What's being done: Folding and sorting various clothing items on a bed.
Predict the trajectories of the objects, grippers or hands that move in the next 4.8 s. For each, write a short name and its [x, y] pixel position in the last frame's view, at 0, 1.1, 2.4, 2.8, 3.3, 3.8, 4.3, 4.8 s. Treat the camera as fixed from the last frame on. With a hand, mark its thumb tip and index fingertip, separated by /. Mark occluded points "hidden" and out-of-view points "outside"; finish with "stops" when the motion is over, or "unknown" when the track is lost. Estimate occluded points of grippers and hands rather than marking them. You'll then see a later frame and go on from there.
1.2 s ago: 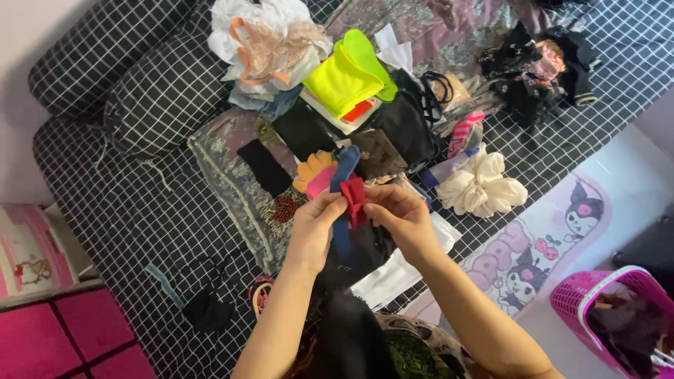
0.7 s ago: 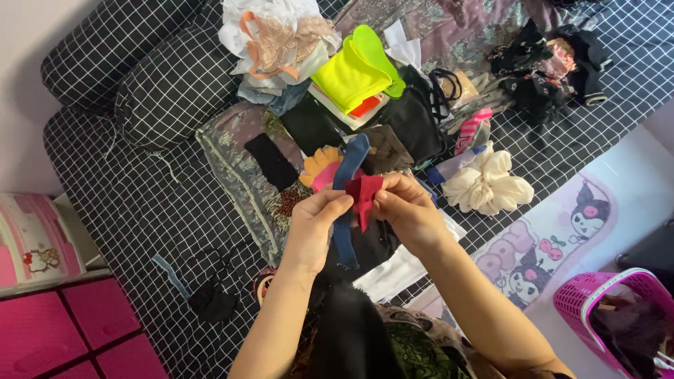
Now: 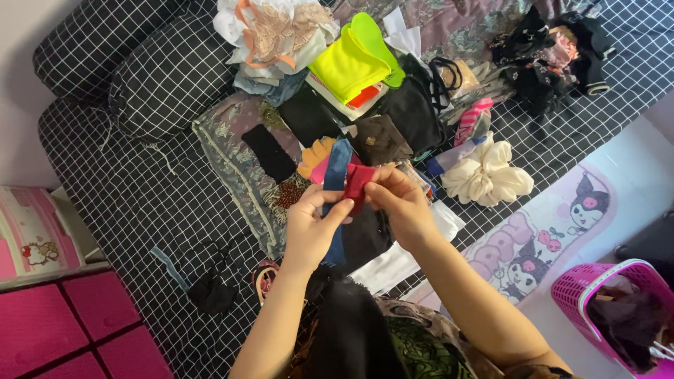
small red fabric piece: [358, 186] [351, 250] [387, 193] stops
wide blue fabric strip: [335, 195] [340, 231] [330, 233] [344, 246] [246, 259] [240, 61] [262, 141] [330, 211]
thin light blue denim strip: [168, 267] [168, 267] [168, 267] [168, 259] [220, 240] [221, 147] [223, 45] [223, 45]
black cloth with strings: [212, 293] [212, 293] [212, 293] [212, 293] [212, 293] [216, 302] [217, 242] [222, 238]
left hand: [351, 201]/[352, 196] [343, 251]/[339, 250] [206, 290]/[208, 290] [199, 274]/[191, 277] [249, 269]/[253, 256] [218, 296]/[196, 298] [220, 245]/[216, 237] [224, 252]/[194, 215]
right hand: [372, 186]/[369, 176] [358, 248]/[350, 244] [334, 235]/[328, 232] [347, 246]/[344, 243] [245, 247]/[238, 252] [245, 69]/[248, 68] [267, 145]/[258, 138] [330, 205]/[323, 196]

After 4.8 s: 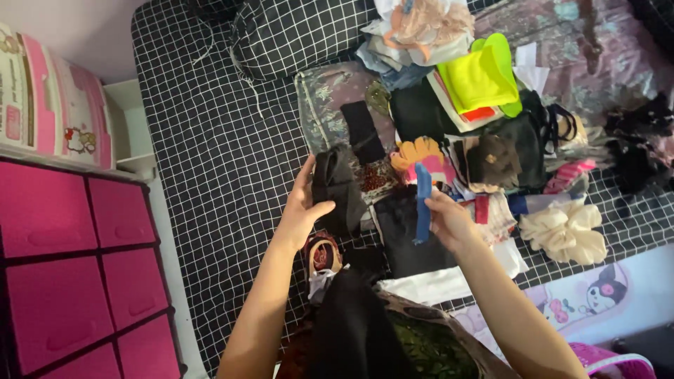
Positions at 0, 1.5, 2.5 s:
black cloth with strings: [338, 189] [424, 199] [437, 173]
left hand: [333, 203]/[314, 158] [362, 199]/[359, 176] [348, 132]/[339, 121]
right hand: [426, 198]/[420, 188] [549, 160]/[554, 147] [589, 107]/[591, 97]

